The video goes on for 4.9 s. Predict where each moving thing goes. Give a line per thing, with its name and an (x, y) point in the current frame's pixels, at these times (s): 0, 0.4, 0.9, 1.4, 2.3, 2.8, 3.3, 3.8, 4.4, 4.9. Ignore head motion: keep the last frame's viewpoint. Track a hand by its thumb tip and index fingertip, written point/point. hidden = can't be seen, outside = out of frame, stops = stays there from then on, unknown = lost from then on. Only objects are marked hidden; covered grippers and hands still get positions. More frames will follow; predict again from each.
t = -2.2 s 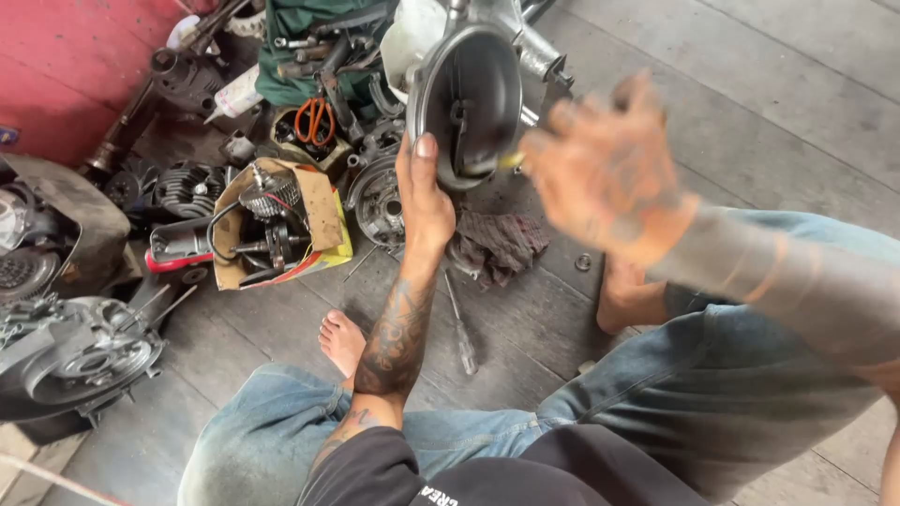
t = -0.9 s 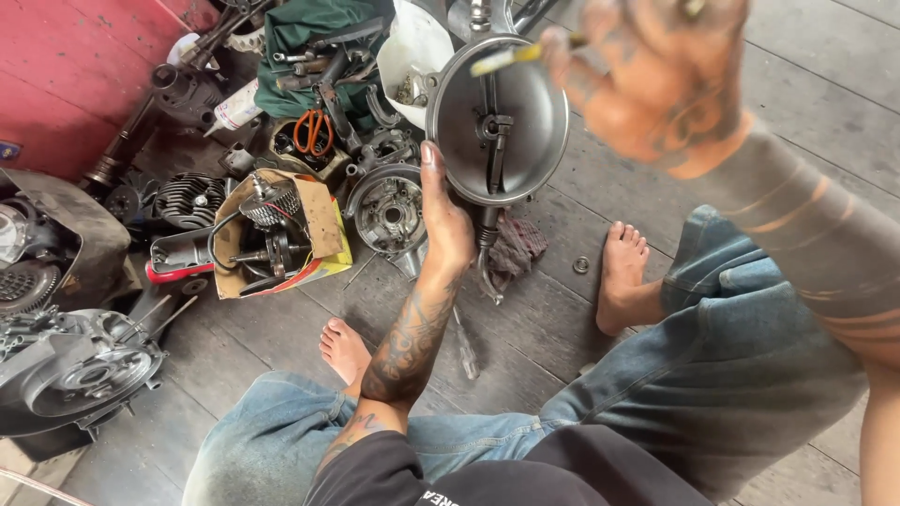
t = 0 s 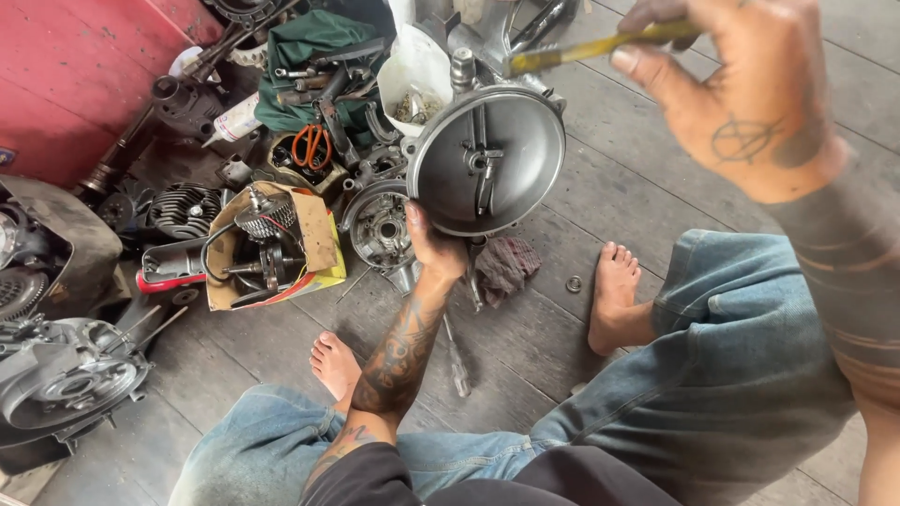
round silver metal engine cover with spring lever: (487, 160) (450, 155) (491, 159) (486, 122) (457, 165) (488, 195) (525, 228) (522, 244) (496, 204) (493, 201)
small yellow wire brush: (607, 46) (580, 64) (543, 86) (511, 105) (499, 181) (533, 132) (521, 158) (478, 122) (502, 146) (513, 129)
left hand: (412, 205)/(438, 162) (380, 211)/(399, 164) (400, 180)/(438, 138) (444, 149)/(484, 109) (415, 192)/(472, 144) (431, 213)/(489, 161) (427, 227)/(481, 188) (450, 257)/(502, 216) (442, 260)/(486, 194) (436, 247)/(490, 196)
right hand: (610, 49)/(625, 18) (597, 71)/(592, 53) (511, 177)/(506, 104) (523, 124)/(538, 108) (498, 191)/(512, 155) (539, 128)/(572, 115) (540, 142)/(555, 141) (476, 120)/(521, 125) (501, 147)/(534, 138) (528, 127)/(555, 118)

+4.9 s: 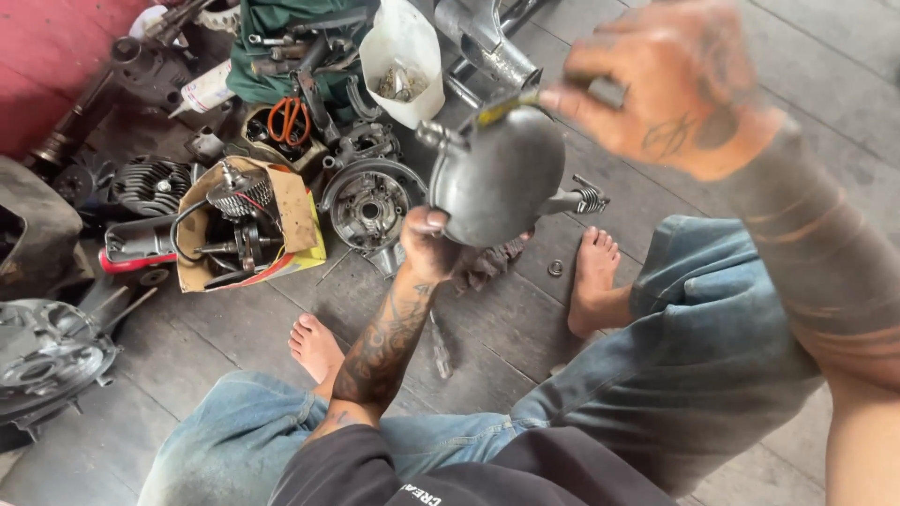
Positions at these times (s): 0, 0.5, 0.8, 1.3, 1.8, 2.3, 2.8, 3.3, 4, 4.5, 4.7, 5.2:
round silver metal engine cover with spring lever: (498, 176) (477, 153) (431, 139) (454, 156) (446, 157) (415, 135) (380, 127) (443, 154) (432, 136) (425, 127) (410, 117) (389, 109)
small yellow wire brush: (534, 97) (561, 80) (591, 50) (561, 85) (550, 89) (534, 83) (616, 84) (569, 159) (595, 33) (605, 58) (567, 152) (681, 71)
left hand: (438, 220)/(494, 171) (408, 195)/(459, 132) (359, 188)/(394, 126) (387, 210)/(429, 131) (372, 203)/(419, 133) (346, 175)/(397, 86) (311, 164)/(376, 101) (363, 157)/(422, 126) (360, 157)/(416, 117) (351, 160)/(415, 111) (339, 157)/(401, 104) (324, 149)/(381, 88)
right hand: (550, 96)/(579, 89) (572, 90)/(609, 95) (599, 47)/(625, 64) (582, 97)/(601, 110) (572, 104)/(586, 111) (560, 102)/(573, 120) (644, 95)/(674, 98) (584, 159)/(592, 125) (619, 93)/(636, 80) (633, 43)/(658, 40) (592, 152)/(608, 143) (700, 73)/(708, 68)

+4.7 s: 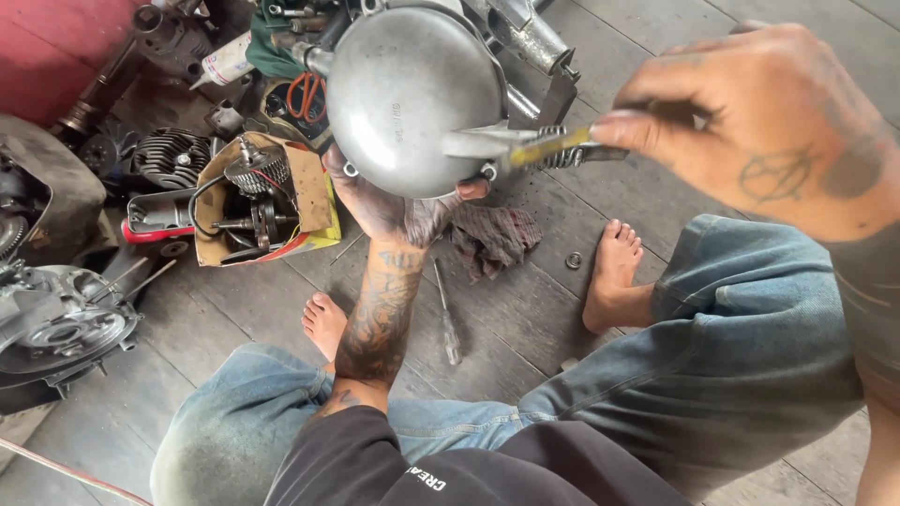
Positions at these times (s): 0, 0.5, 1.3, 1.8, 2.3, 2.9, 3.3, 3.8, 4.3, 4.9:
round silver metal engine cover with spring lever: (415, 101) (393, 93) (362, 98) (342, 126) (365, 118) (365, 139) (362, 116) (383, 131) (385, 122) (389, 117)
small yellow wire brush: (579, 138) (711, 42) (640, 93) (622, 69) (627, 63) (618, 68) (587, 120) (543, 148) (548, 155) (571, 89)
left hand: (340, 146)/(405, 88) (325, 138)/(384, 72) (298, 159)/(343, 76) (290, 164)/(309, 107) (292, 178)/(290, 176) (284, 190)/(313, 121) (296, 175)/(316, 98) (304, 190)/(311, 105) (302, 177)/(310, 110) (318, 183)/(335, 109)
right hand: (607, 137)/(625, 126) (733, 45)/(743, 39) (660, 85)/(702, 73) (635, 63)/(667, 73) (637, 61)/(680, 55) (635, 61)/(674, 69) (608, 108)/(630, 118) (558, 149)/(581, 119) (567, 150)/(595, 128) (589, 84)/(631, 66)

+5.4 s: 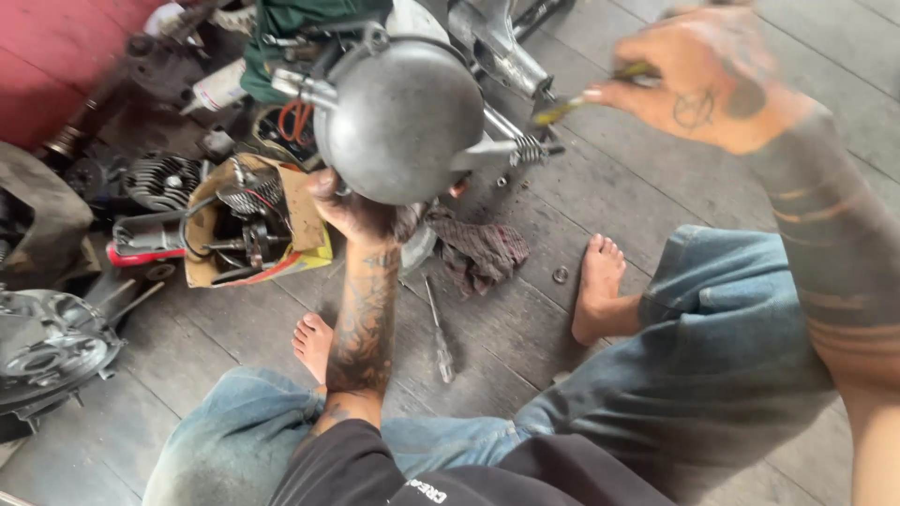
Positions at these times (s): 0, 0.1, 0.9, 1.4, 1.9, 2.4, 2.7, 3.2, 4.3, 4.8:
round silver metal engine cover with spring lever: (399, 121) (422, 121) (465, 69) (495, 89) (495, 81) (428, 77) (437, 115) (444, 136) (433, 187) (434, 179)
small yellow wire brush: (582, 100) (563, 152) hidden hidden hidden (534, 52) (500, 108) (492, 124) (491, 97) (497, 98)
left hand: (332, 170)/(373, 100) (348, 161)/(397, 98) (343, 40)/(431, 7) (363, 69)/(451, 38) (387, 52)/(483, 17) (348, 82)/(420, 48) (377, 122)/(433, 95) (397, 147)/(442, 130) (388, 230)/(428, 199) (382, 230)/(422, 180)
right hand: (597, 103)/(630, 93) (582, 149)/(605, 137) (635, 102)/(661, 81) unknown

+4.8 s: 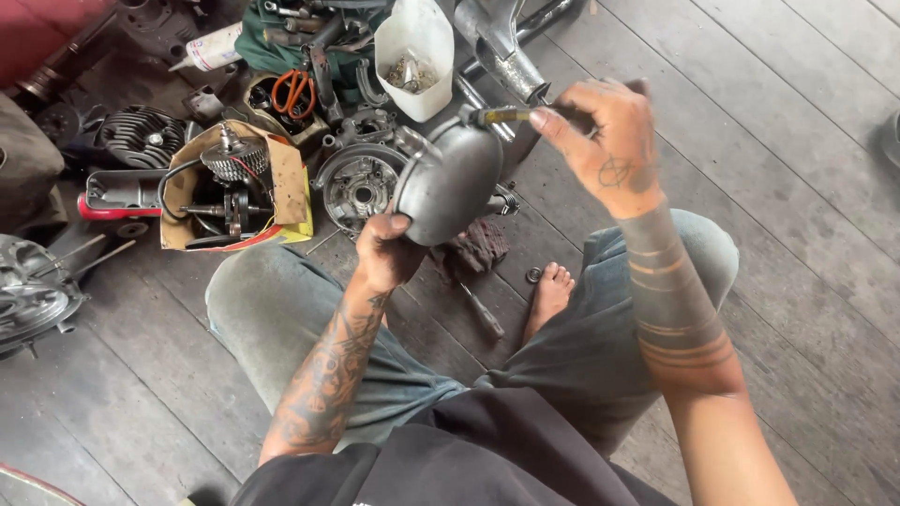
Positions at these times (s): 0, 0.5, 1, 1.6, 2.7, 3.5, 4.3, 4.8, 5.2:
round silver metal engine cover with spring lever: (450, 180) (466, 195) (481, 201) (485, 205) (462, 180) (447, 175) (462, 185) (470, 181) (466, 179)
small yellow wire brush: (526, 114) (526, 142) (534, 141) (533, 134) (517, 130) (522, 109) (524, 124) (526, 129) (521, 117)
left hand: (394, 224)/(437, 178) (399, 226)/(449, 177) (425, 231)/(473, 202) (428, 230)/(482, 191) (414, 220)/(452, 177) (373, 238)/(432, 167) (395, 219)/(447, 166) (406, 220)/(455, 165) (405, 222)/(451, 168)
right hand: (527, 122)/(552, 126) (531, 142)/(548, 139) (528, 141)/(560, 143) (536, 140)/(559, 139) (525, 127)/(558, 138) (527, 107)/(543, 142) (537, 121)/(559, 143) (529, 127)/(556, 142) (526, 120)/(554, 132)

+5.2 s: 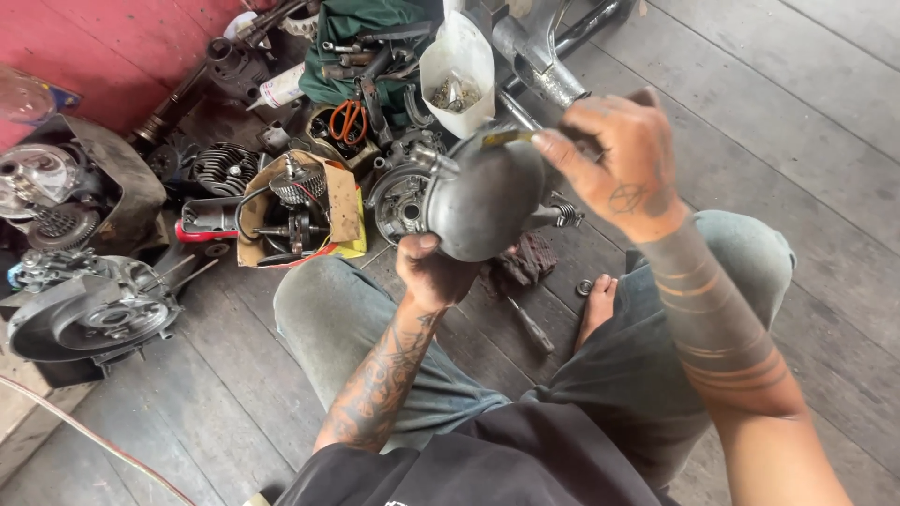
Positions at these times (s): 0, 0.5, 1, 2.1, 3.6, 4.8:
round silver metal engine cover with spring lever: (485, 195) (470, 197) (469, 190) (430, 190) (461, 216) (485, 204)
small yellow wire brush: (529, 135) (545, 127) (544, 120) (526, 136) (539, 151) (544, 150)
left hand: (427, 239)/(472, 186) (409, 258)/(461, 185) (409, 255)/(453, 180) (382, 265)/(414, 188) (379, 242)/(432, 191) (440, 250)/(479, 204)
right hand: (531, 138)/(564, 146) (551, 120)/(572, 148) (549, 122)/(570, 158) (527, 133)/(541, 170) (548, 156)/(569, 177) (554, 149)/(590, 169)

